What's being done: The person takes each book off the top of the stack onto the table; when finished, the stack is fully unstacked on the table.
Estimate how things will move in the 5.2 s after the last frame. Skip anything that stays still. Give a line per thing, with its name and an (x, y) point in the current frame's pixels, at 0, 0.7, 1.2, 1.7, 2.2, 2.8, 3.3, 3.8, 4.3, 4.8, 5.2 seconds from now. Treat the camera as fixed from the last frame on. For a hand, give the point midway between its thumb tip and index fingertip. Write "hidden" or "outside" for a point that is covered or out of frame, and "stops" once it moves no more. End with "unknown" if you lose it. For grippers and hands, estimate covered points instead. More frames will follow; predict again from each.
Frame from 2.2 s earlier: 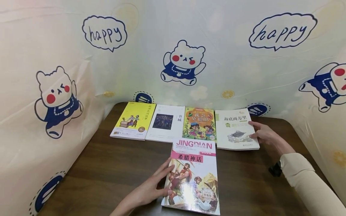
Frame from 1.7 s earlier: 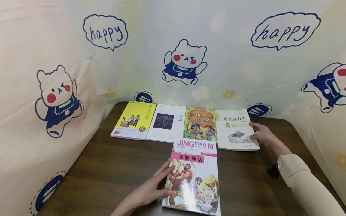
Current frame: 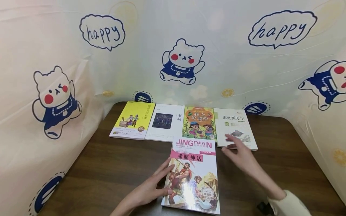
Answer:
pink and white Greek myths book: (192, 174) (193, 174) (195, 173) (198, 174) (204, 176) (212, 182) (218, 183) (227, 184) (248, 176) (268, 158) (281, 146)
right hand: (220, 142) (204, 171) (205, 172) (207, 173) (213, 175) (224, 181) (233, 183) (244, 181) (264, 172) (285, 155) (299, 142)

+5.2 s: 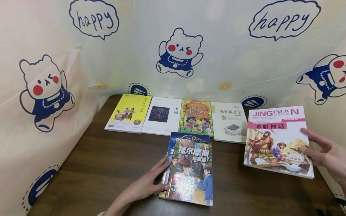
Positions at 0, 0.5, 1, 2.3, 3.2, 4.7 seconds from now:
pink and white Greek myths book: (277, 140) (282, 128) (275, 124) (265, 128) stops
Sherlock Holmes cartoon book: (191, 170) (191, 170) (191, 170) (191, 170) (191, 170) (204, 175)
right hand: (295, 137) (296, 124) (286, 117) (280, 118) (256, 126) (211, 168)

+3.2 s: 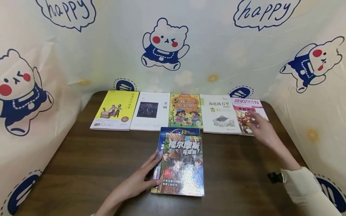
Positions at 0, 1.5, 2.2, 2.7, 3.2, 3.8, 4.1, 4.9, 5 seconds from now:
Sherlock Holmes cartoon book: (182, 163) (196, 168) (241, 166) (260, 166) (270, 159) (271, 159) (269, 159) stops
right hand: (244, 118) (202, 161) (250, 158) (271, 161) (274, 153) (277, 155) (276, 154) (221, 148) (209, 150)

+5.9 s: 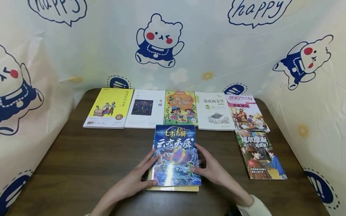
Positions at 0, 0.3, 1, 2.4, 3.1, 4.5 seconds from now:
dark blue fantasy book: (176, 154) (177, 155) (182, 158) (221, 153) (223, 157) (220, 158)
right hand: (187, 156) (189, 157) (193, 159) (236, 155) (234, 159) (238, 151)

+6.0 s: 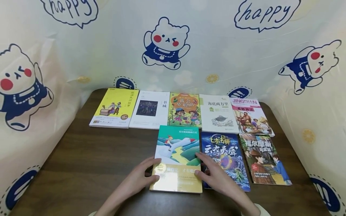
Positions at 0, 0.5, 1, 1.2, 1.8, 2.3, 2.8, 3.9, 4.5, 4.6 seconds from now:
green and yellow book: (177, 158) (178, 157) (178, 157) (178, 157) (177, 157) (175, 158) (146, 154) (135, 156) stops
left hand: (156, 169) (158, 167) (157, 168) (157, 168) (154, 166) (151, 164) (119, 159) (106, 163) (110, 165) (111, 166)

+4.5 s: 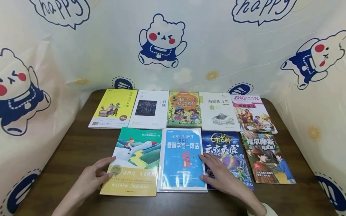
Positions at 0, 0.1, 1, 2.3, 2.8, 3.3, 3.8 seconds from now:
light blue writing workbook: (183, 158) (183, 158) (183, 158) (182, 157) (161, 158) (112, 148) (73, 160)
left hand: (108, 167) (109, 168) (154, 177) (161, 160) (139, 161) (84, 153) (42, 160)

